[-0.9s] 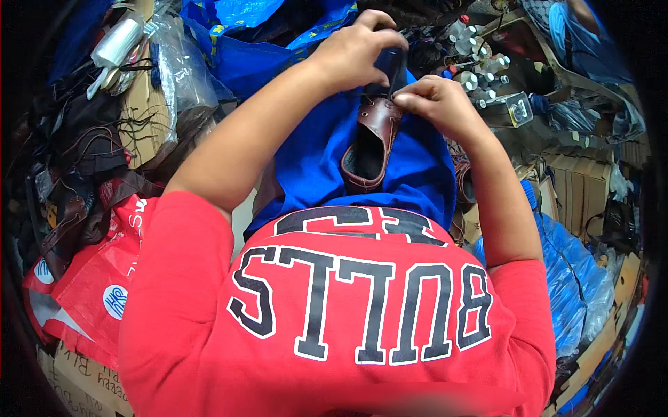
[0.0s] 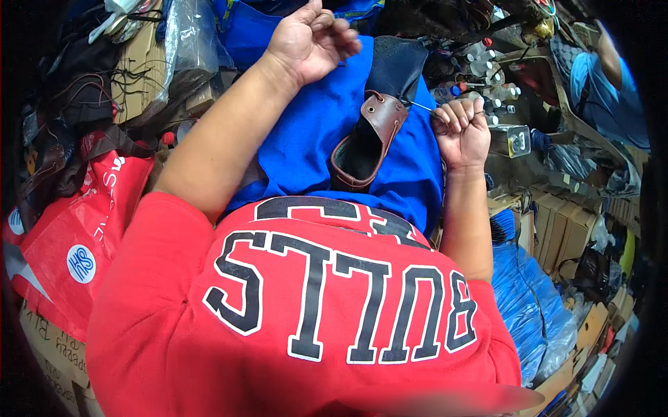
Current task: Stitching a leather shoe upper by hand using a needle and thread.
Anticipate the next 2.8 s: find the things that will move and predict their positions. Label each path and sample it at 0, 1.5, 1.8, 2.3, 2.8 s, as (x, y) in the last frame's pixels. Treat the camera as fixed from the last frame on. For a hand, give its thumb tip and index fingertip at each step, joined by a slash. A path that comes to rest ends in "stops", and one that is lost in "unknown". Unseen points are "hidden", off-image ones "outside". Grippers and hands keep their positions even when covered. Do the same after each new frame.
brown and navy leather shoe upper: (382, 113) (400, 98) (387, 108) (403, 103) (450, 36)
blue cloth: (313, 141) (313, 141) (313, 141) (334, 156) (300, 126)
needle and thread: (421, 106) (412, 172) (412, 172) hidden hidden
left hand: outside/(312, 26) (363, 93)/(396, 87) (348, 131)/(356, 128) (288, 80)/(297, 58) (111, 75)/(103, 73)
right hand: (483, 97)/(473, 118) (433, 102)/(429, 114) (420, 99)/(426, 118) (447, 122)/(447, 128) (538, 80)/(530, 84)

